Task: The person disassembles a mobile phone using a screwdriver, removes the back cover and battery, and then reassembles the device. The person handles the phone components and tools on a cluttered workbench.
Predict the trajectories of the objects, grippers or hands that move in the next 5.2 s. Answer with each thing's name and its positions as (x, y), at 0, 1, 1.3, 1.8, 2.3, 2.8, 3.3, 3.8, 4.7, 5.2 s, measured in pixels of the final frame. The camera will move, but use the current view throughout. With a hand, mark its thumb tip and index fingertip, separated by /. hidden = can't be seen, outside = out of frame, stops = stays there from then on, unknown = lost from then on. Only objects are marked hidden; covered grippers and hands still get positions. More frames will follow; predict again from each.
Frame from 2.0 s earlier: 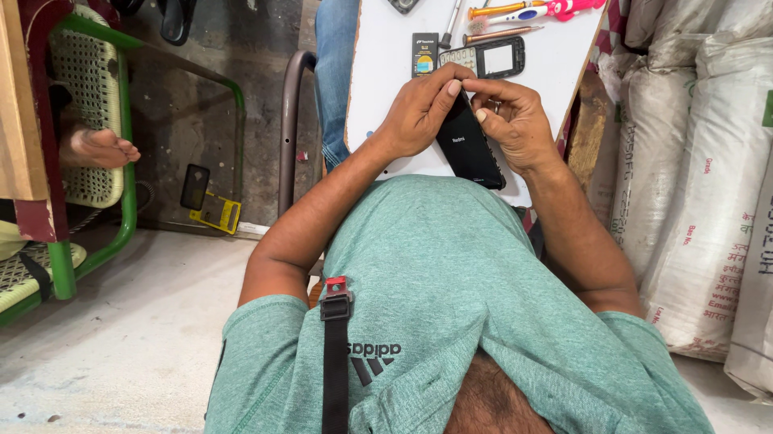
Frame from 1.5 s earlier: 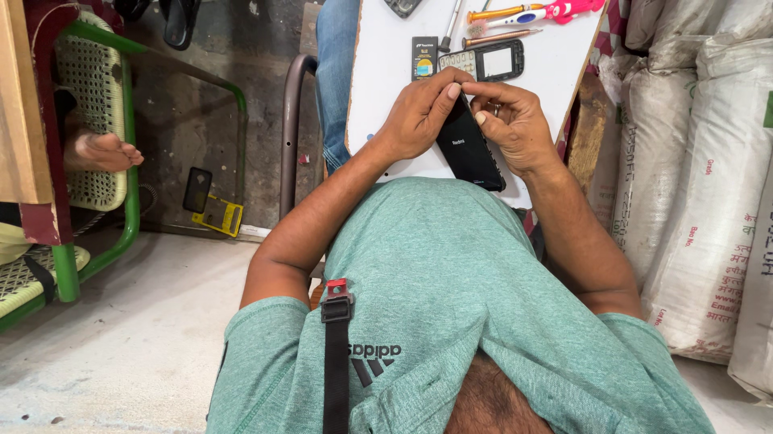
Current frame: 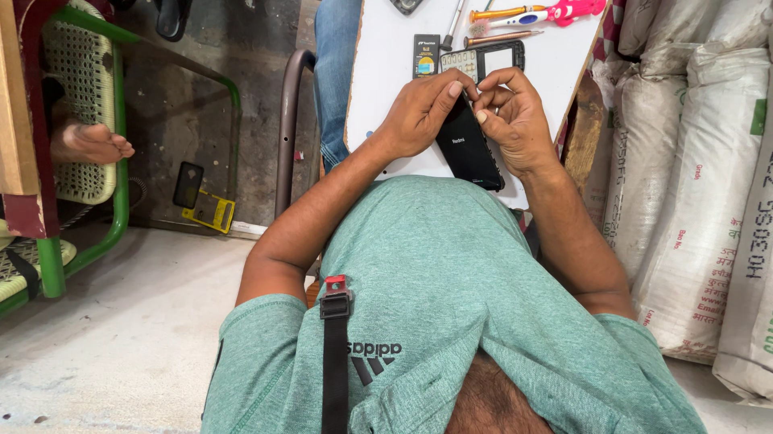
right hand: (476, 114)/(484, 88) (477, 114)/(487, 108) stops

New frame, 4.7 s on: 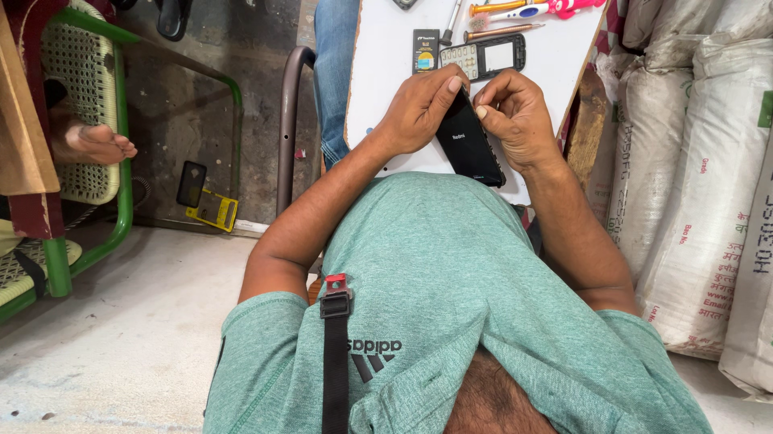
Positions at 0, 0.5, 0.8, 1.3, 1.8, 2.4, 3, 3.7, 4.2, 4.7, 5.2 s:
black Redmi smartphone: (465, 139) (465, 138) (465, 138) (464, 139) (465, 138) (467, 138) (456, 119) (442, 141) (437, 138) (444, 142) (447, 142)
left hand: (455, 81)/(461, 99) (456, 80)/(460, 101) (456, 81)/(459, 100) (456, 81)/(460, 100) (455, 82)/(460, 100) (457, 82)/(463, 100) (432, 66)/(434, 79) (371, 82)/(364, 56) (195, 17)/(197, 1) unknown
right hand: (476, 110)/(486, 103) (475, 110)/(486, 103) (476, 110)/(486, 104) (476, 110)/(486, 103) (476, 109)/(486, 103) (479, 110)/(488, 103) (461, 168)/(488, 113) (450, 174)/(466, 113) (450, 173)/(460, 113) (453, 172)/(464, 121) (484, 164)/(524, 108)

